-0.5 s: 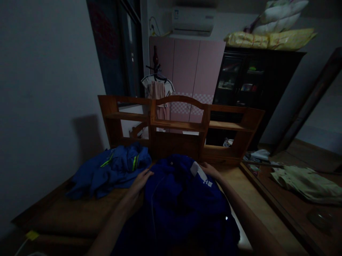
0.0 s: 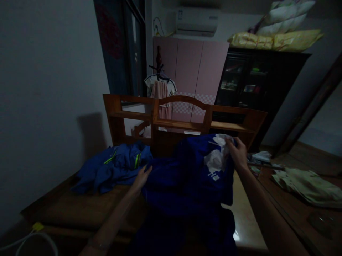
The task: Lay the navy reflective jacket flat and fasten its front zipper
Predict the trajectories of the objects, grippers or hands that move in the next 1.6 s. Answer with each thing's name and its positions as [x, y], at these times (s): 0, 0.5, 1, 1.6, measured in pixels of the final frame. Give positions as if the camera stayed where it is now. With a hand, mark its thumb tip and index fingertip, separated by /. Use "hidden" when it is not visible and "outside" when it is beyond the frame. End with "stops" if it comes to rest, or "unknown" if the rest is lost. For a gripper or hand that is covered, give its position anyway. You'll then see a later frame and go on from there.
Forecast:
navy jacket with reflective stripes: [190, 183] [198, 200] [198, 205] [199, 211]
left hand: [153, 165]/[154, 163] [151, 150]/[156, 144] [138, 174]/[141, 170] [157, 193]/[159, 178]
right hand: [229, 140]/[228, 140] [256, 192]/[260, 202] [213, 180]/[205, 161] [212, 189]/[208, 186]

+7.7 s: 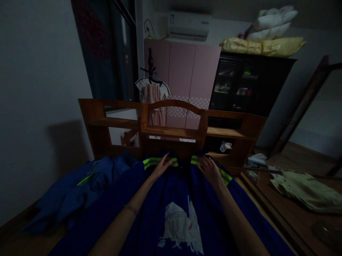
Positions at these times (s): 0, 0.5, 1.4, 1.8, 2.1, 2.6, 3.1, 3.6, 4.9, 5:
navy jacket with reflective stripes: [181, 201] [178, 198] [180, 207] [179, 209] [176, 207] [177, 209] stops
left hand: [172, 161]/[171, 155] [161, 210]/[164, 200] [176, 183]/[173, 173] [176, 184]/[173, 176] [175, 189]/[174, 180] [172, 183]/[172, 181] [174, 185]/[175, 183] stops
right hand: [206, 161]/[201, 159] [195, 199]/[196, 184] [190, 225]/[186, 201] [186, 194]/[182, 191] [179, 183]/[187, 165] [181, 188]/[185, 171] [182, 188]/[180, 187] [182, 184]/[179, 185] [180, 183]/[178, 182] [180, 183]/[179, 182]

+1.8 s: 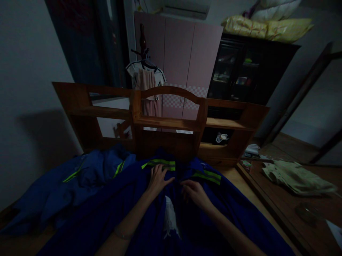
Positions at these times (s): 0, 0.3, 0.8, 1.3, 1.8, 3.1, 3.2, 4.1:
left hand: [173, 177]/[170, 169] [172, 182]/[171, 174] [169, 176]/[169, 174] [171, 178]/[172, 176] stops
right hand: [184, 188]/[180, 185] [176, 176]/[185, 158] [178, 181]/[183, 164] [179, 181]/[177, 180] [180, 177]/[177, 178] [177, 176]/[176, 175] [177, 176]/[176, 175] [175, 178]/[175, 176]

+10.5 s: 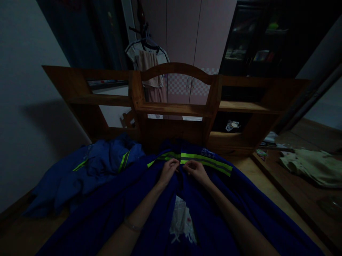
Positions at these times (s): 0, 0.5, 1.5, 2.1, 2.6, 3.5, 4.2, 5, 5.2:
left hand: [180, 163]/[180, 164] [182, 163]/[182, 159] [182, 161]/[182, 163] [181, 161]/[181, 164] [181, 161]/[180, 164] [184, 163]/[181, 161] [184, 165]/[184, 163] [184, 166]/[186, 160] [182, 166]/[186, 160]
right hand: [185, 167]/[185, 167] [185, 167]/[185, 167] [186, 164]/[186, 168] [184, 168]/[185, 168] [182, 169]/[185, 158] [182, 169]/[184, 158] [183, 170]/[185, 160] [185, 168]/[185, 161] [187, 166]/[187, 159]

